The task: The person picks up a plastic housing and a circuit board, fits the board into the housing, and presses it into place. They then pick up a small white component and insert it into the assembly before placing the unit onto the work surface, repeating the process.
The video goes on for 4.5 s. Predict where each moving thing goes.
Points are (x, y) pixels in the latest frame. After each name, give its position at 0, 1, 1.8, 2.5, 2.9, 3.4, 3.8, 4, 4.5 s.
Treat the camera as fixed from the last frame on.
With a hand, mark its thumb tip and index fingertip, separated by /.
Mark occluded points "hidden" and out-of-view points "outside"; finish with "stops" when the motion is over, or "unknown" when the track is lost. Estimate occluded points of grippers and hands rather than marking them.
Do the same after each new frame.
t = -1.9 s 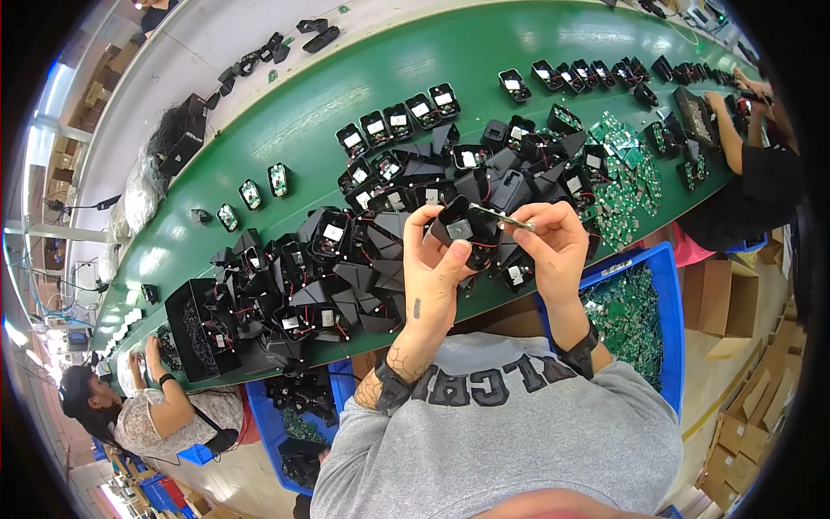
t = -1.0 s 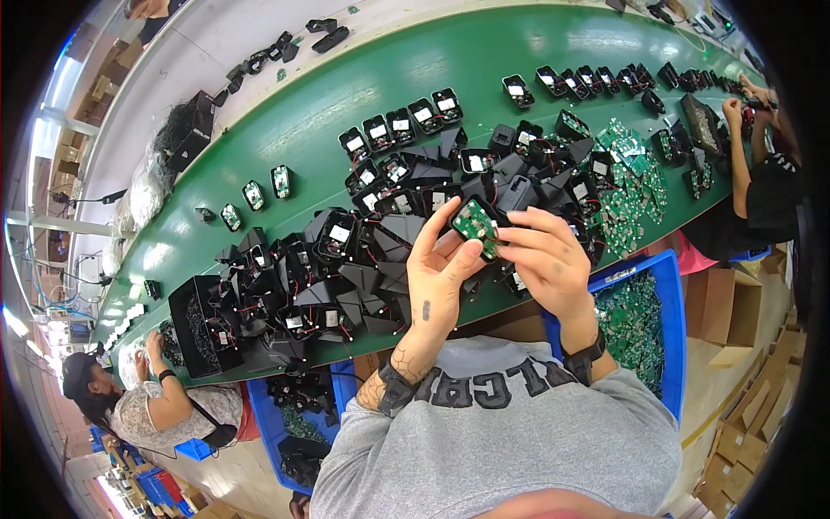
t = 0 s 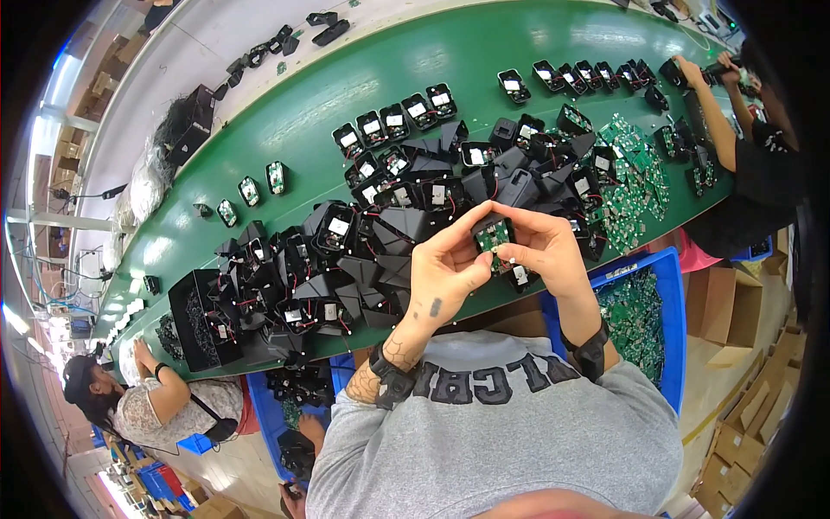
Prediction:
black plastic housing: (492, 241) (411, 379) (327, 311) (308, 287) (328, 314) (353, 358) (328, 335) (334, 309) (417, 245)
green circuit board: (493, 243) (410, 378) (333, 318) hidden hidden (352, 359) (330, 337) (339, 311) (419, 245)
left hand: (488, 260)/(484, 204) (456, 316)/(440, 276) (395, 292)/(365, 266) (386, 283)/(358, 255) (397, 301)/(375, 277) (390, 307)/(407, 272) (393, 296)/(388, 265) (397, 283)/(380, 250) (434, 252)/(427, 222)
right hand: (501, 253)/(492, 206) (473, 285)/(466, 286) (416, 280)/(416, 278) (394, 277)/(396, 273) (407, 301)/(417, 292) (439, 335)/(421, 328) (425, 298)/(422, 295) (424, 275)/(425, 266) (469, 258)/(463, 250)

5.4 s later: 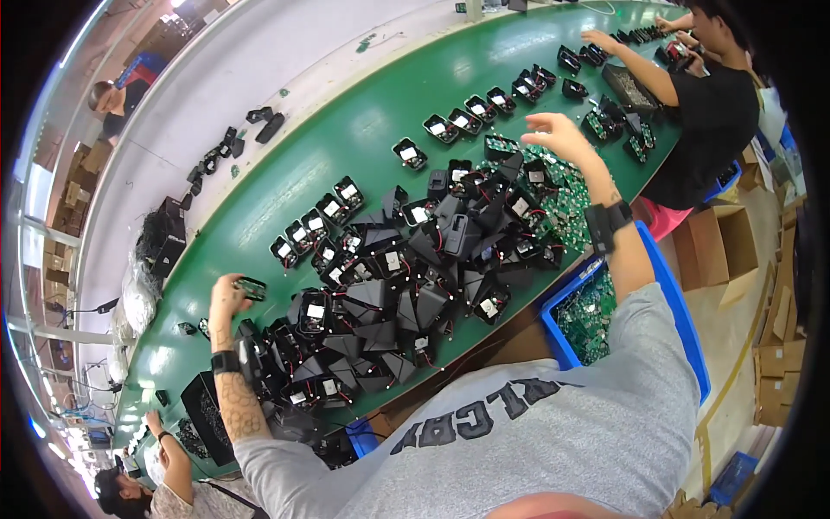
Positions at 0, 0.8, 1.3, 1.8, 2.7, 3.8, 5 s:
black housing with green circuit board: (501, 148) (489, 142) (395, 296) (399, 304) (396, 298) (412, 293) (366, 299)
left hand: (241, 292)/(243, 277) (365, 323)/(360, 298) (405, 305)/(390, 268) (405, 320)/(391, 283) (403, 321)/(380, 285) (419, 312)/(397, 283) (376, 324)/(355, 293)
right hand: (525, 140)/(527, 122) (488, 157)/(481, 131) (412, 313)/(397, 288) (413, 302)/(405, 287) (423, 301)/(420, 292) (432, 290)/(431, 284) (405, 278)/(397, 270)

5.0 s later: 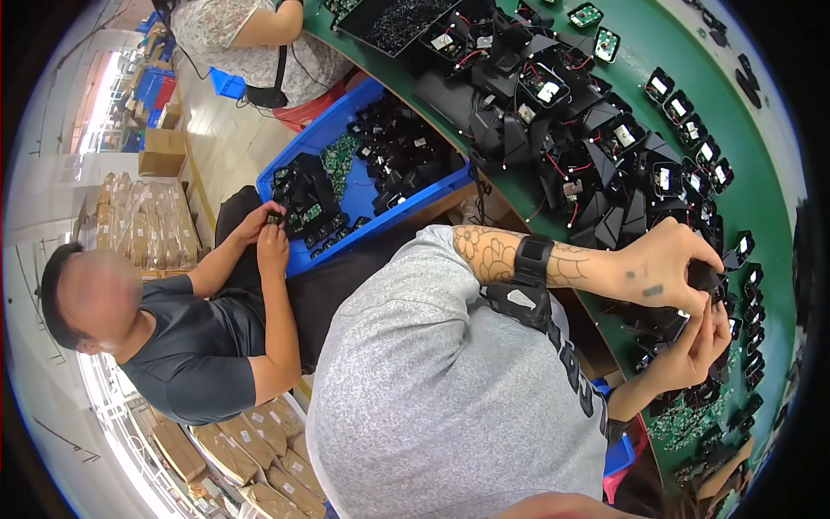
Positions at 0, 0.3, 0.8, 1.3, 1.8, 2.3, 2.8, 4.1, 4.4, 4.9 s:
black housing with green circuit board: (704, 280) (697, 311) (695, 83) (645, 53) (637, 35) stops
black plastic housing: (659, 87) (659, 87) (659, 87) (659, 87) (659, 87) hidden hidden (631, 240) (630, 253) (627, 250)
left hand: (697, 308)/(711, 269) (700, 306)/(701, 302) (709, 142)/(699, 127) (638, 40)/(643, 37) (605, 26)/(605, 21) (663, 84)/(661, 75) (653, 90)/(649, 81) (683, 259)/(677, 238) (677, 295)/(676, 253) (699, 249)/(685, 257)
right hand: (704, 313)/(711, 304) (700, 331)/(704, 320) (717, 413)/(731, 401) (693, 417)/(706, 416) (699, 409)/(711, 411) (709, 408)/(712, 411) (716, 426)/(717, 428) (651, 311)/(663, 288) (666, 309)/(671, 304) (703, 344)/(711, 328)

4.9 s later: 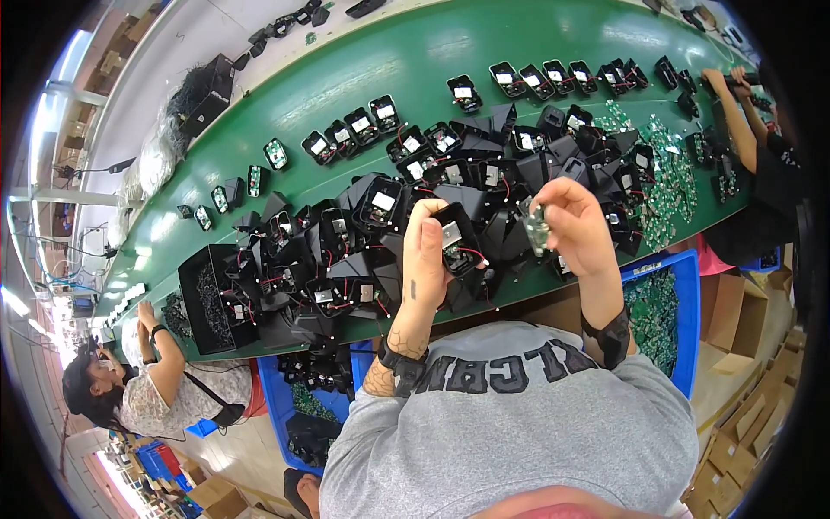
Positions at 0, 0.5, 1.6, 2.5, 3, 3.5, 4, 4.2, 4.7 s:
black plastic housing: (455, 240) (455, 216) (473, 216) (472, 222) (482, 225) (468, 218) (462, 220) (465, 223) (473, 219)
green circuit board: (536, 230) (523, 199) (482, 223) (474, 230) (479, 232) (468, 226) (473, 228) (477, 231) (491, 233)
left hand: (423, 219)/(451, 210) (446, 220)/(434, 198) (475, 227)/(460, 182) (465, 227)/(460, 192) (472, 238)/(460, 201) (463, 235)/(437, 195) (477, 239)/(449, 201) (479, 245)/(453, 206) (487, 243)/(465, 207)
right hand: (544, 211)/(537, 190) (541, 228)/(530, 189) (501, 235)/(508, 209) (500, 236)/(491, 229) (501, 226)/(503, 222) (492, 229)/(495, 224) (485, 236)/(489, 232) (489, 238)/(495, 235) (503, 235)/(507, 241)

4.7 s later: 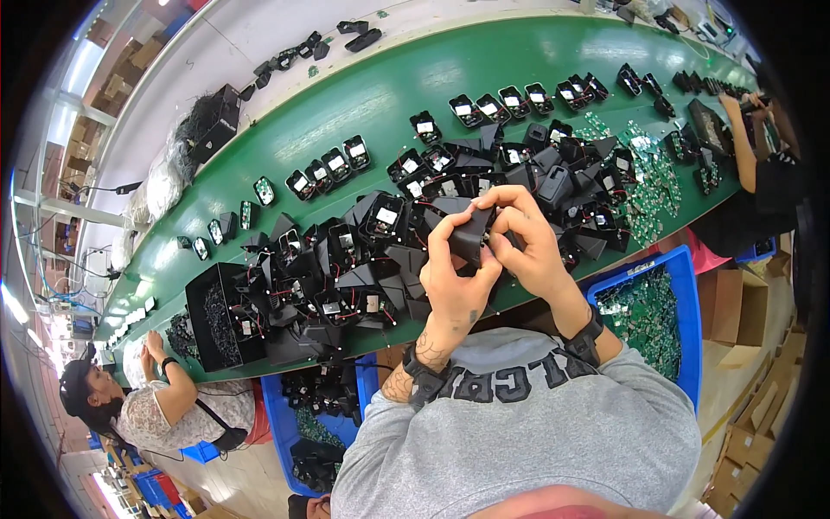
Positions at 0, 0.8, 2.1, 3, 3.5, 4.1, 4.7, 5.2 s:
black plastic housing: (469, 232) (431, 274) (466, 215) (364, 157) hidden hidden hidden hidden
green circuit board: (485, 236) (427, 281) (473, 210) (364, 155) hidden hidden hidden hidden
left hand: (482, 246)/(461, 213) (432, 275)/(446, 249) (455, 201)/(448, 186) (359, 162)/(351, 152) (336, 134)/(314, 130) (348, 155)/(331, 155) (346, 159)/(329, 151) (338, 159)/(321, 154)
right hand: (496, 237)/(500, 242) (473, 294)/(460, 294) (526, 237)/(505, 225) (661, 175)/(661, 170) (648, 158)/(649, 157) unknown

